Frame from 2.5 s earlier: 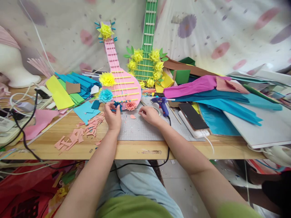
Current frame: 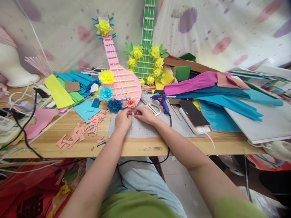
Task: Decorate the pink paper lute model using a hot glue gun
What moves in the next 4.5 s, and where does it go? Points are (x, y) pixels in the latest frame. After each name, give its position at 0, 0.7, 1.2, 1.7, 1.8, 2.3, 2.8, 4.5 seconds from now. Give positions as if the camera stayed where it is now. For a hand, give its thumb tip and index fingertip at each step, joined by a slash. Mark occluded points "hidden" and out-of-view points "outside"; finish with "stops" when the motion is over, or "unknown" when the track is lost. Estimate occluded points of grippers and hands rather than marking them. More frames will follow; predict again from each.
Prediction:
small pink paper leaf: hidden hidden hidden (139, 109) (139, 108) (135, 108) (132, 106) (128, 107)
left hand: (128, 115)/(131, 111) (128, 116)/(131, 111) (127, 116)/(131, 111) (128, 116)/(132, 111) (127, 116)/(132, 111) (132, 112)/(133, 106) (134, 106)/(129, 108) (130, 106)/(127, 107)
right hand: (133, 115)/(135, 115) (136, 113)/(138, 115) (136, 117)/(139, 117) (140, 110)/(141, 110) (140, 108)/(142, 109) (139, 103)/(141, 105) (135, 109)/(133, 107) (158, 104)/(161, 103)

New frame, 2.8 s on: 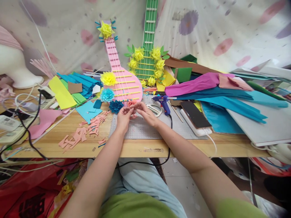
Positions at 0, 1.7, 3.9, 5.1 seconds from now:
small pink paper leaf: (134, 107) (130, 108) (128, 106) (122, 103)
left hand: (135, 107)/(130, 109) (131, 107)/(129, 109) (128, 105)/(126, 106) (122, 104)/(117, 101)
right hand: (136, 110)/(135, 108) (159, 105)/(163, 104) unknown

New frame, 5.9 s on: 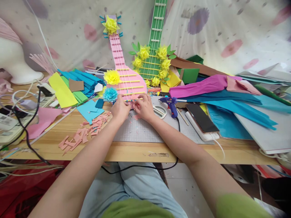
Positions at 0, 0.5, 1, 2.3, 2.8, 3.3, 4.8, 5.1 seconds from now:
left hand: (131, 104)/(125, 97) (130, 103)/(124, 97) (129, 104)/(124, 99) (129, 103)/(127, 99) (130, 106)/(124, 100) (124, 106)/(122, 99) (137, 115)/(135, 109) (138, 114)/(133, 109)
right hand: (135, 104)/(135, 105) (135, 104)/(135, 105) (135, 104)/(134, 105) (135, 105)/(134, 104) (136, 105)/(135, 104) (139, 102)/(138, 102) (139, 113)/(137, 115) (138, 116)/(139, 118)

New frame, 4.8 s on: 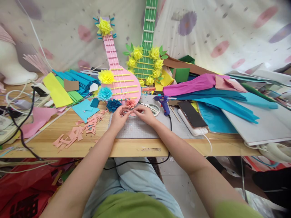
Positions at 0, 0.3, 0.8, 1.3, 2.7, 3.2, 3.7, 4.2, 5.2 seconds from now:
blue hot glue gun: (164, 102) (164, 102) (164, 102) (164, 102) (162, 100) (168, 93) (147, 107) (146, 108) (155, 100)
left hand: (131, 113)/(129, 108) (131, 112)/(127, 107) (134, 111)/(132, 112) (134, 112)/(134, 113) (129, 109)/(125, 111) (129, 109)/(125, 110) (129, 109)/(126, 111) stops
right hand: (133, 111)/(131, 113) (132, 114)/(133, 115) (133, 111)/(133, 110) (133, 109)/(135, 107) (161, 105)/(167, 105) (160, 97)/(159, 99) (142, 112)/(145, 114) (142, 113)/(144, 114) (149, 104)/(150, 103)

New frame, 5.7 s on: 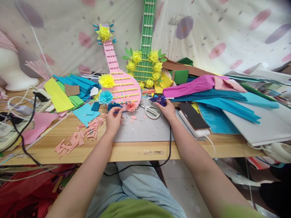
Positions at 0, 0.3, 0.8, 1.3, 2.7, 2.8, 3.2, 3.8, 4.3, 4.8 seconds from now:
small pink paper leaf: (124, 108) (116, 102) (119, 99) (124, 104) hidden hidden hidden hidden hidden hidden
left hand: (123, 109)/(122, 109) (118, 101)/(112, 98) (118, 100)/(118, 99) (123, 103)/(123, 104) (124, 103)/(120, 98) (123, 104)/(121, 98) (124, 107)/(124, 99) (122, 107)/(122, 99) (121, 106)/(120, 97) (129, 107)/(125, 99)
right hand: (157, 102)/(162, 101) (156, 101)/(159, 95) (127, 113)/(123, 106) (131, 111)/(129, 109) (130, 111)/(129, 109) (130, 111)/(129, 110) (130, 111)/(129, 109) (130, 111)/(128, 109) (130, 110)/(129, 109) (143, 109)/(141, 108)

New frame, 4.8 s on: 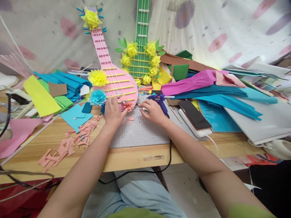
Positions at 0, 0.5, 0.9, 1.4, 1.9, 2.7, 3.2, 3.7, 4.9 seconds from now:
blue hot glue gun: (160, 100) (160, 100) (160, 100) (160, 100) (160, 100) (160, 100) (159, 99) (154, 101) (149, 106)
small pink paper leaf: hidden hidden (132, 112) (135, 109) (137, 110) (128, 104) (115, 104) (129, 110) (130, 111)
left hand: (125, 107)/(119, 98) (118, 103)/(116, 100) (118, 101)/(119, 99) (137, 107)/(134, 108) (139, 111)/(137, 112) (128, 104)/(125, 103) (115, 100)/(112, 101) (131, 110)/(127, 112) (131, 110)/(128, 112)
right hand: (140, 109)/(138, 109) (132, 122)/(131, 121) (132, 113)/(132, 114) (136, 110)/(135, 110) (138, 110)/(138, 110) (148, 108)/(150, 109) (155, 103)/(160, 100) (150, 105)/(150, 110) (143, 110)/(150, 116)

